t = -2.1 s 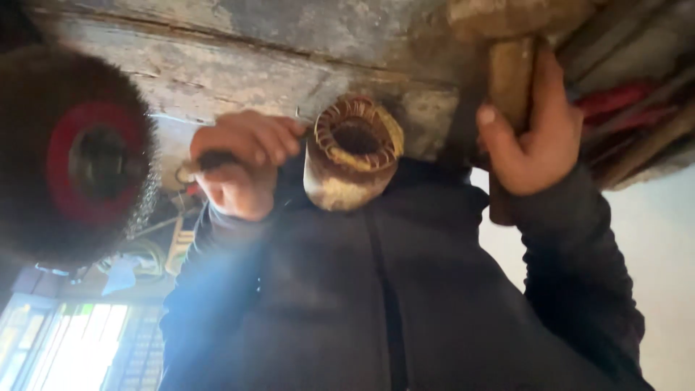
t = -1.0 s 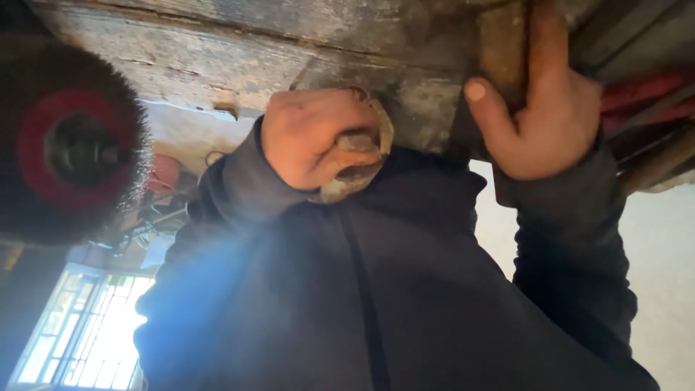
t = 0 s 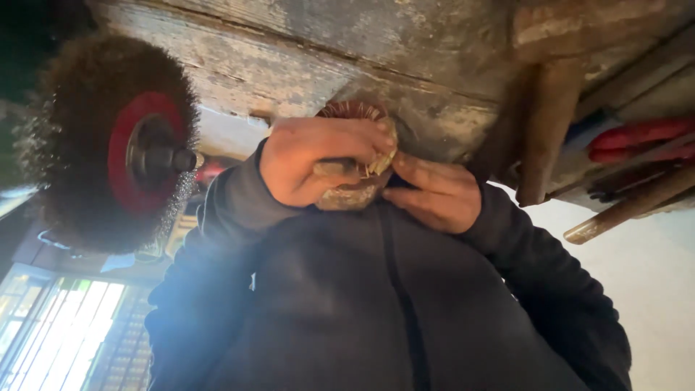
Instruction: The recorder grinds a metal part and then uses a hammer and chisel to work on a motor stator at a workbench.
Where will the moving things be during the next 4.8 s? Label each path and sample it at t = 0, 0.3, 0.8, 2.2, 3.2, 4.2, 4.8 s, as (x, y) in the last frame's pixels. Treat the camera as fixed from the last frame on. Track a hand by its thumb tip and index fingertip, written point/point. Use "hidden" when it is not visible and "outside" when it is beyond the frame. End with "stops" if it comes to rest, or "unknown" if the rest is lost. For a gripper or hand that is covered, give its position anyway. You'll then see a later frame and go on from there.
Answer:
wooden-handled club hammer: (556, 81) (556, 81) (556, 81) (556, 81) (565, 84) (554, 279) (439, 171)
steel chisel: (337, 167) (343, 161) (347, 147) (366, 167) (358, 138) (320, 184) (314, 180)
left hand: (360, 176)/(364, 155) (365, 177)/(373, 146) (368, 162)/(376, 142) (379, 166)/(383, 143) (374, 155)/(376, 128) (329, 203)/(340, 189) (314, 195)/(330, 180)
right hand: (400, 197)/(393, 191) (400, 201)/(392, 190) (402, 201)/(395, 191) (468, 197)/(470, 186) (502, 162)/(511, 152) (430, 346)/(472, 302) (410, 271)/(451, 222)

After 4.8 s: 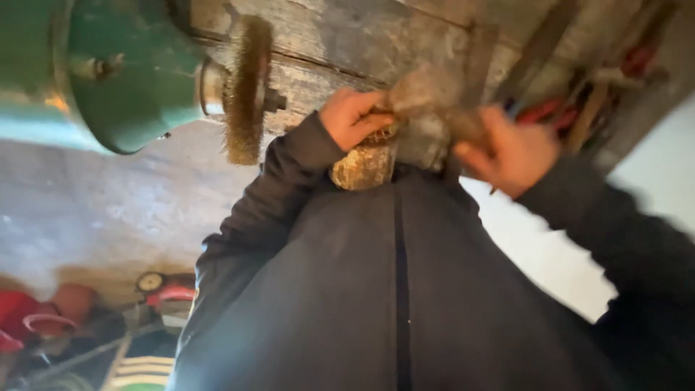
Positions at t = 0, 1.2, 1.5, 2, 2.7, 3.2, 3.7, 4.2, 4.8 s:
copper-wound motor stator: (365, 155) (365, 155) (365, 155) (370, 148) (334, 168) (343, 169) (371, 137) (372, 128) (380, 130)
wooden-handled club hammer: (451, 112) (479, 95) (481, 135) (487, 144) (463, 127) (471, 124) (462, 116) (455, 130) (455, 130)
steel chisel: (382, 105) (386, 104) (373, 109) (384, 125) (368, 203) (372, 205) (395, 173) (392, 157) (391, 156)
left hand: (383, 117)/(392, 105) (388, 118)/(399, 104) (381, 117)/(387, 111) (402, 139)/(391, 108) (380, 198)/(364, 185) (382, 195)/(368, 183) (401, 170)/(388, 160) (394, 159)/(389, 134) (392, 156)/(390, 129)
right hand: (461, 153)/(475, 115) (480, 147)/(499, 100) (471, 171)/(480, 147) (479, 176)/(485, 154) (470, 157)/(483, 126) (474, 150)/(476, 130) (465, 140)/(473, 117) (403, 165)/(414, 132) (384, 167)/(401, 121)

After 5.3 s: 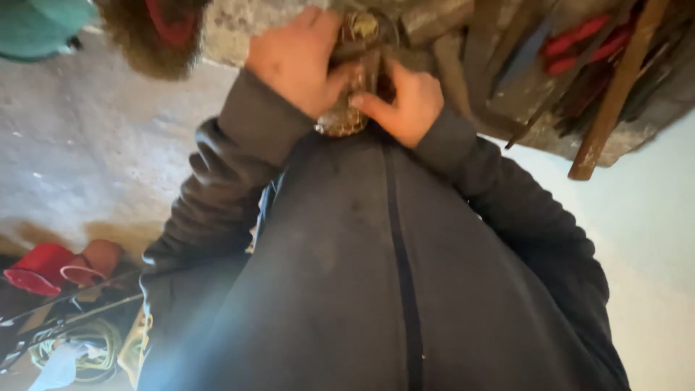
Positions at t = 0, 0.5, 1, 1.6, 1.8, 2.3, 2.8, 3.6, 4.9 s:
copper-wound motor stator: (353, 71) (351, 96) (356, 104) stops
wooden-handled club hammer: (447, 49) (447, 49) (447, 49) (447, 49) (445, 53) (470, 70) outside outside outside
steel chisel: (353, 50) outside (369, 15) (372, 31) (369, 27) (352, 21) (355, 24) (351, 37) (346, 29)
left hand: (357, 62)/(341, 9) outside (362, 20)/outside (357, 38)/outside (365, 37)/(375, 2) (357, 37)/(352, 32) (356, 45)/(355, 34) (353, 48)/(359, 38) (352, 43)/(359, 33)
right hand: (355, 99)/(377, 60) (366, 123)/(375, 66) (380, 130)/(380, 64) (404, 112)/(414, 68) (435, 87)/(461, 49) (464, 112)/(483, 64) (510, 67)/outside (552, 36)/outside (452, 107)/(489, 28)

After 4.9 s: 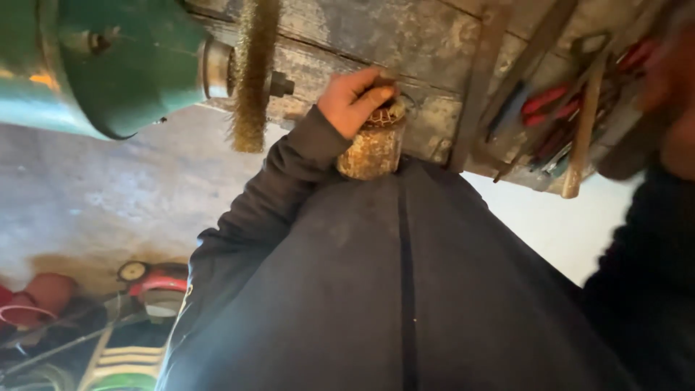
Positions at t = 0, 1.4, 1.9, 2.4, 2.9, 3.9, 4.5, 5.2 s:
copper-wound motor stator: (372, 139) (372, 139) (366, 144) (372, 134) (370, 137) (384, 85) (384, 85) (394, 106)
wooden-handled club hammer: (652, 114) (504, 70) (503, 28) (483, 24) stops
steel chisel: (386, 80) (377, 105) (333, 167) (329, 151) (332, 157) (376, 104) (381, 97) (401, 92)
left hand: (390, 89)/(394, 84) (401, 113)/(407, 118) (358, 172)/(344, 144) (367, 171)/(335, 124) (374, 177)/(336, 124) (393, 105)/(392, 89) (394, 103)/(394, 94) (406, 99)/(407, 85)
right hand: (468, 137)/(493, 83) (483, 85)/(495, 59) (486, 83)/(513, 48) (447, 145)/(457, 114) (384, 168)/(390, 131) (423, 135)/(430, 117) (400, 169)/(406, 133) (388, 173)/(403, 123)

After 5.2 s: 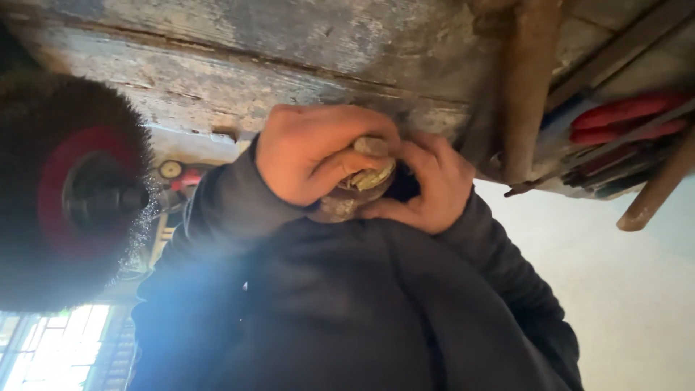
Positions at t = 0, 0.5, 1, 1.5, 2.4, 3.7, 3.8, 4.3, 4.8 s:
copper-wound motor stator: (353, 174) (362, 167) (363, 168) (356, 169) (338, 171) stops
wooden-handled club hammer: (534, 54) (534, 54) (534, 54) (534, 54) (510, 205) (402, 298) (490, 337) outside outside
steel chisel: (370, 147) (372, 161) (374, 165) (382, 191) (337, 210) (345, 199) (336, 201) (341, 187) (337, 179)
left hand: (376, 160)/(383, 132) (376, 174)/(384, 147) (386, 174)/(389, 152) (385, 191)/(395, 165) (341, 225)/(346, 207) (346, 210)/(349, 186) (345, 212)/(351, 189) (347, 205)/(347, 181) (348, 192)/(347, 169)
right hand: (363, 213)/(394, 143) (369, 216)/(400, 146) (368, 218)/(400, 149) (369, 219)/(397, 150) (491, 199)/(559, 184) (438, 289)/(477, 270) (493, 320)/(557, 306) (479, 338)/(539, 320) (479, 314)/(556, 283)

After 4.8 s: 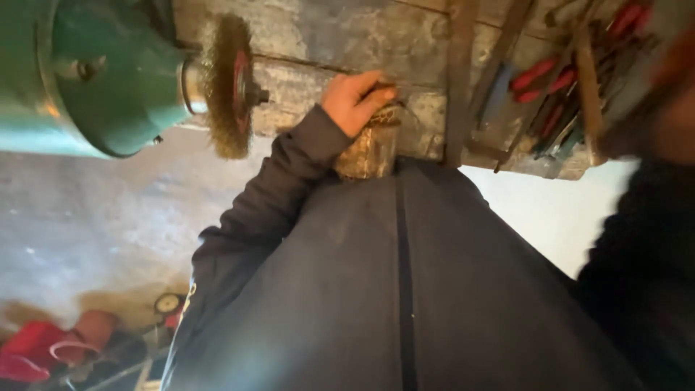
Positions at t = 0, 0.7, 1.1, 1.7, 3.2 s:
wooden-handled club hammer: (657, 109) (640, 17) (489, 56) (483, 50) (462, 58)
steel chisel: (383, 86) (387, 75) (389, 82) (350, 129) (329, 143)
left hand: (393, 86)/(387, 82) (390, 91)/(387, 88) (396, 93)/(398, 85) (360, 120)/(364, 118) (365, 152)/(336, 115)
right hand: (501, 100)/(528, 49) (511, 95)/(529, 55) (485, 87)/(501, 58) (475, 80)/(476, 69) (386, 164)/(398, 110)

